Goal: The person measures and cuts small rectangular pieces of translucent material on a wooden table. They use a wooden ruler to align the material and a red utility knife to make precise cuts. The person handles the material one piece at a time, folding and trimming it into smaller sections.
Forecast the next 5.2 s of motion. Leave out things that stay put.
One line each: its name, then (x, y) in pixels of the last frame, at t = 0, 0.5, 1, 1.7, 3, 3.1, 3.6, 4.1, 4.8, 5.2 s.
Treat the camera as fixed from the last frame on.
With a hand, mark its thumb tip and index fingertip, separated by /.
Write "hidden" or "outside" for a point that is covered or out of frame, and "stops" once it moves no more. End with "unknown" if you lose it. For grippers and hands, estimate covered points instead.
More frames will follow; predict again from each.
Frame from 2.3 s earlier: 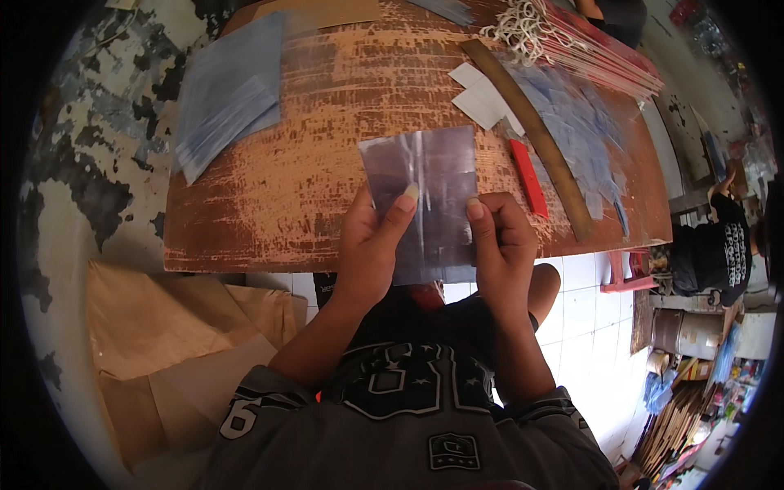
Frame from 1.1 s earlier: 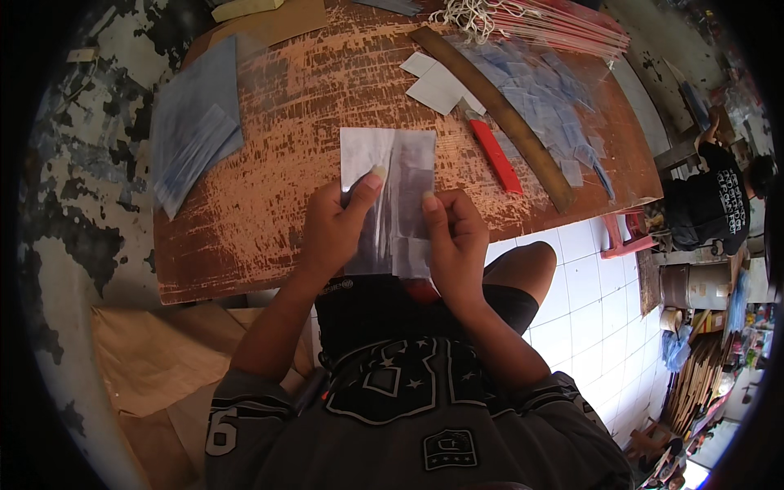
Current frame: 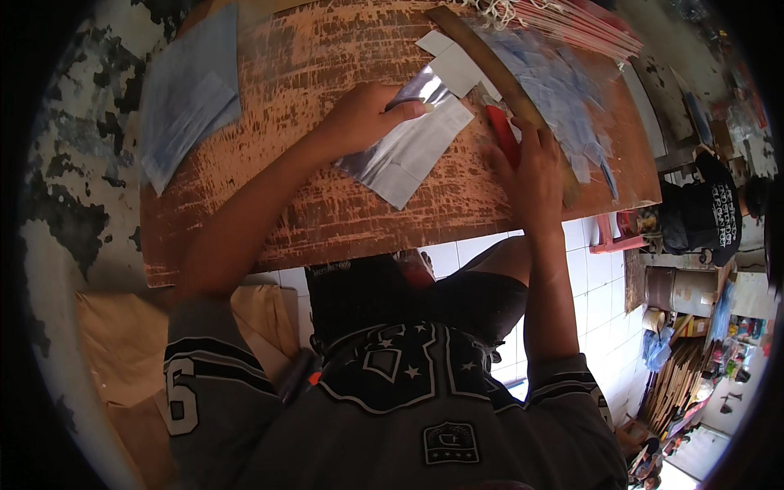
stack of translucent plastic sheets: (404, 137) (410, 150) (411, 154) stops
red utility knife: (503, 135) (506, 177) (436, 193) (430, 191) (441, 189) (436, 190) (430, 191) (431, 192) (452, 210) (435, 191)
left hand: (425, 109)/(411, 111) (436, 119)/(413, 117) (438, 122)/(417, 122) stops
right hand: (497, 142)/(515, 124) (514, 203)/(507, 183) (474, 226)/(441, 183) (478, 228)/(433, 180) (483, 226)/(445, 180) (478, 225)/(439, 181) (474, 229)/(434, 182) (483, 229)/(437, 185) (502, 251)/(462, 202) (478, 228)/(441, 182)

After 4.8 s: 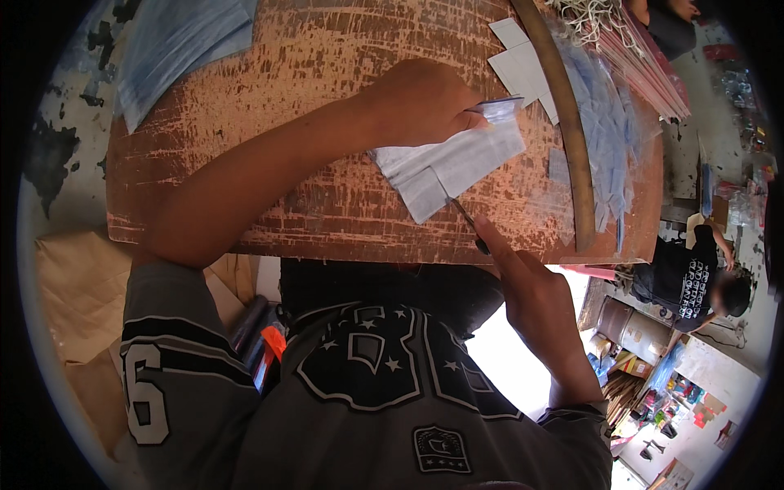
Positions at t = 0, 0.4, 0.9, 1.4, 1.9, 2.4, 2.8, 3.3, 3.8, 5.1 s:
stack of translucent plastic sheets: (446, 152) (445, 149) (443, 149) (443, 150) (444, 149) (441, 143) (448, 128) (459, 93) (459, 85) (461, 84)
red utility knife: (473, 227) (463, 205) (458, 201) (455, 201) (454, 199) (466, 221) (597, 175) (595, 143) (595, 161) (595, 161)
left hand: (480, 126)/(461, 114) (484, 125)/(460, 109) (484, 124)/(459, 110) (478, 124)/(459, 113) (477, 128)/(457, 113) (478, 122)/(453, 109) (475, 106)/(454, 96) (474, 50)/(443, 72) (468, 42)/(448, 63) (470, 39)/(453, 59)
right hand: (506, 278)/(485, 221) (491, 250)/(475, 199) (483, 242)/(467, 192) (497, 251)/(465, 192) (497, 250)/(464, 195) (503, 260)/(477, 210) (593, 198)/(608, 170) (569, 154)/(587, 143) (454, 146)/(455, 150) (447, 125)/(437, 139)

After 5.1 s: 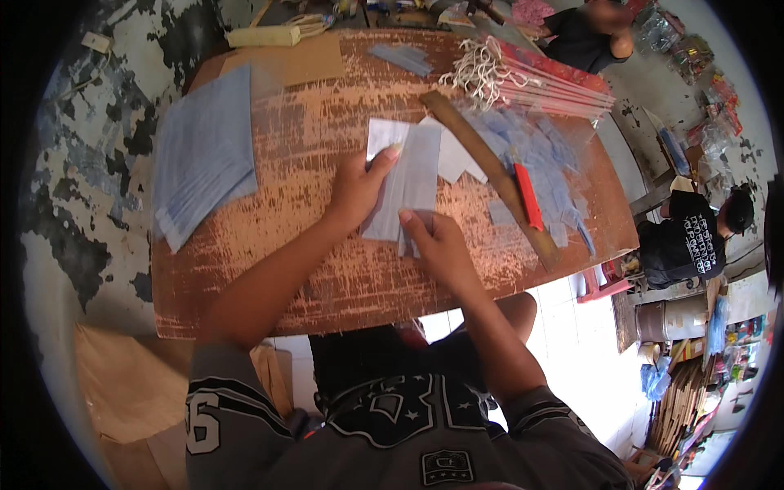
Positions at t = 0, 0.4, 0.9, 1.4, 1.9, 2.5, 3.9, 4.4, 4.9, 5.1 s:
stack of translucent plastic sheets: (403, 184) (397, 182) (395, 172) (390, 143) (399, 145) (414, 166) (393, 324) (376, 308) (349, 290) (347, 285)
left hand: (396, 149)/(394, 167) (392, 148)/(391, 171) (387, 136)/(379, 162) (390, 109)/(380, 131) (400, 112)/(395, 131) (399, 127)/(404, 150) (399, 334)/(403, 316) (385, 322)/(384, 299) (361, 306)/(354, 277) (350, 298)/(349, 272)
right hand: (401, 217)/(401, 230) (394, 221)/(405, 225) (397, 210)/(392, 219) (387, 168)/(383, 184) (400, 187)/(415, 189) (426, 206)/(413, 226) (420, 390)/(417, 374) (415, 375)/(414, 360) (428, 340)/(423, 353) (426, 334)/(415, 355)

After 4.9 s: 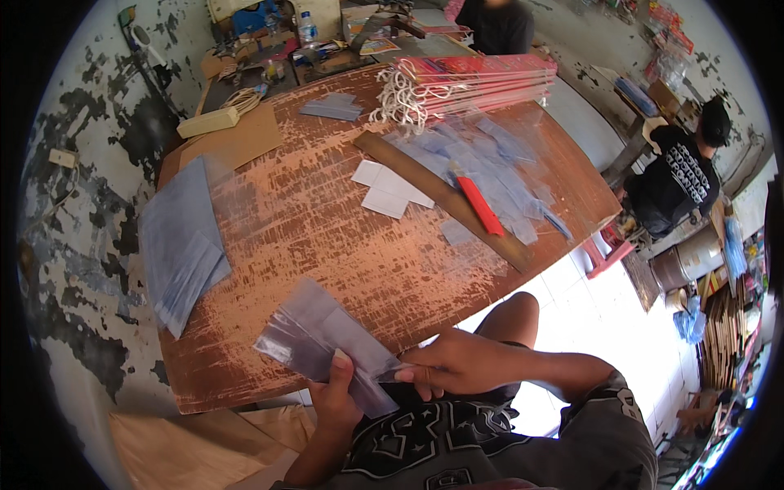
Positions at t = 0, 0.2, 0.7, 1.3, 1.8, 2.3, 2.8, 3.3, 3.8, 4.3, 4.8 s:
stack of translucent plastic sheets: (325, 343) (321, 339) (354, 360) (394, 400) (409, 401) (362, 394) (343, 359) (366, 359) (375, 394) (357, 358) (372, 365)
left hand: (340, 355)/(331, 330) (328, 350)/(327, 325) (366, 372)/(363, 350) (410, 411)/(410, 398) (428, 417)/(430, 407) (381, 405)/(384, 390) (352, 368)/(348, 352) (380, 376)/(384, 360) (386, 409)/(402, 401) (364, 369)/(381, 358) (380, 377)/(399, 359)
right hand: (401, 375)/(408, 386) (396, 370)/(398, 389) (394, 409)/(403, 417) (437, 439)/(441, 436) (457, 445)/(454, 440) (465, 398)/(460, 402) (480, 169)/(497, 142) (416, 394)/(418, 392) (426, 410)/(423, 434) (429, 414)/(406, 373) (434, 401)/(429, 390)

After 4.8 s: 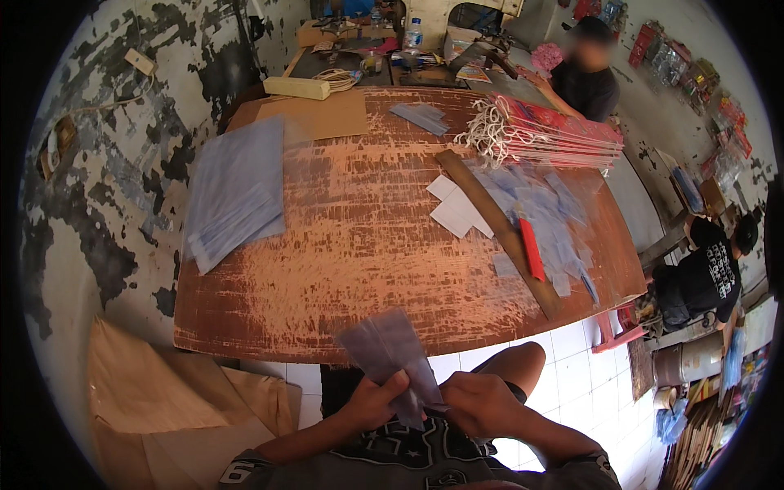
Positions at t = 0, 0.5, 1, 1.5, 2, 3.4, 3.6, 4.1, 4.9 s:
stack of translucent plastic sheets: (392, 361) (386, 383) (407, 393) (420, 438) (365, 436) (446, 333) (443, 335) (445, 340) (450, 331)
left hand: (396, 375)/(416, 364) (399, 393)/(418, 392) (422, 407)/(437, 407) (420, 446)/(433, 448) (391, 450)/(403, 449) (453, 340)/(455, 331) (450, 343)/(453, 333) (446, 350)/(458, 349) (423, 337)/(435, 333)
right hand: (438, 411)/(439, 399) (441, 405)/(436, 422) (442, 417)/(429, 406) (438, 457)/(426, 453) (473, 449)/(456, 444) (467, 296)/(469, 273) (462, 299)/(467, 275) (461, 304)/(465, 283) (478, 298)/(468, 296)

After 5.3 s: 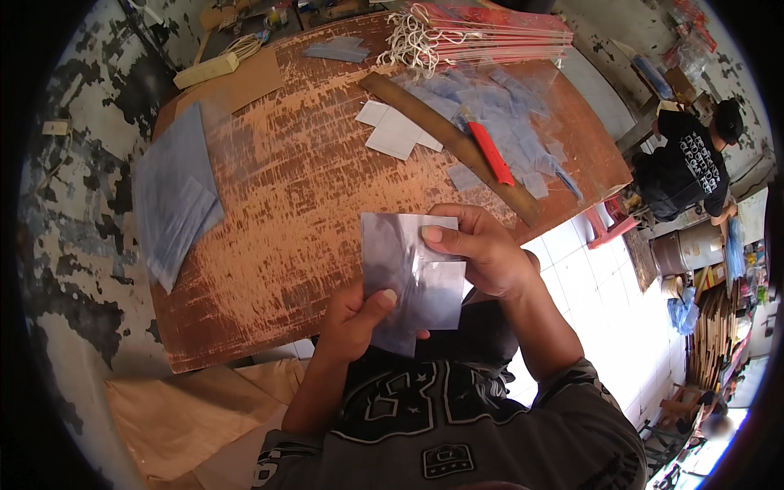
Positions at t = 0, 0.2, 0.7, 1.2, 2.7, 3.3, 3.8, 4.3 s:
stack of translucent plastic sheets: (409, 277) (409, 285) (405, 295) (396, 201) (383, 239) (390, 228) (375, 261) (346, 321)
left hand: (386, 290)/(406, 280) (385, 290)/(400, 285) (370, 286)/(381, 280) (358, 239)/(363, 219) (333, 250)/(309, 195) (316, 246)/(312, 232) (315, 261)/(305, 234) (373, 254)/(350, 265)
right hand: (425, 231)/(415, 231) (421, 245)/(415, 246) (423, 262)/(427, 269) (450, 183)/(434, 184) (434, 212)/(419, 218) (438, 214)/(428, 207) (414, 239)/(411, 236) (357, 289)/(368, 284)

